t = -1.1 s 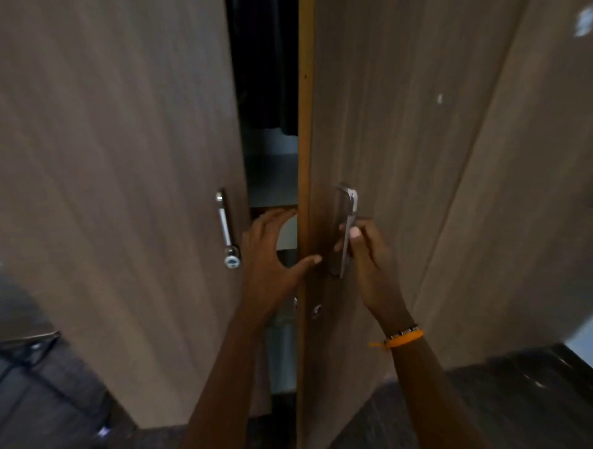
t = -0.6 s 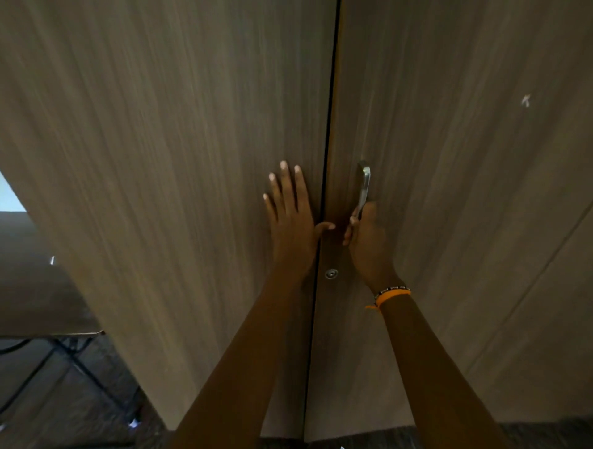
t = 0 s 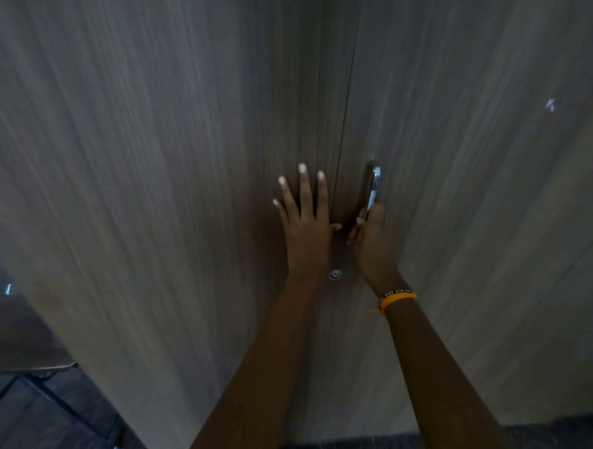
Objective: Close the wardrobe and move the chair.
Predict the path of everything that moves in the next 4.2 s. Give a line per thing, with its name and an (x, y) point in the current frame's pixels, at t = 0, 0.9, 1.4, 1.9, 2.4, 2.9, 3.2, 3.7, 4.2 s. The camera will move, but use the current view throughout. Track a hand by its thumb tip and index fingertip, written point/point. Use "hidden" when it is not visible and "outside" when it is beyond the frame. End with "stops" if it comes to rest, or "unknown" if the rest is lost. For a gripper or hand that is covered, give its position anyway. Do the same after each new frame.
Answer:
wooden wardrobe door with handle and keyhole: (445, 218) (439, 296) hidden hidden hidden hidden hidden hidden hidden
wooden wardrobe door with handle and padlock: (199, 218) (133, 286) (133, 286) hidden hidden hidden hidden hidden hidden
left hand: (340, 234)/(311, 177) (243, 371)/(231, 319) unknown
right hand: (356, 216)/(356, 215) (261, 370)/(257, 324) unknown

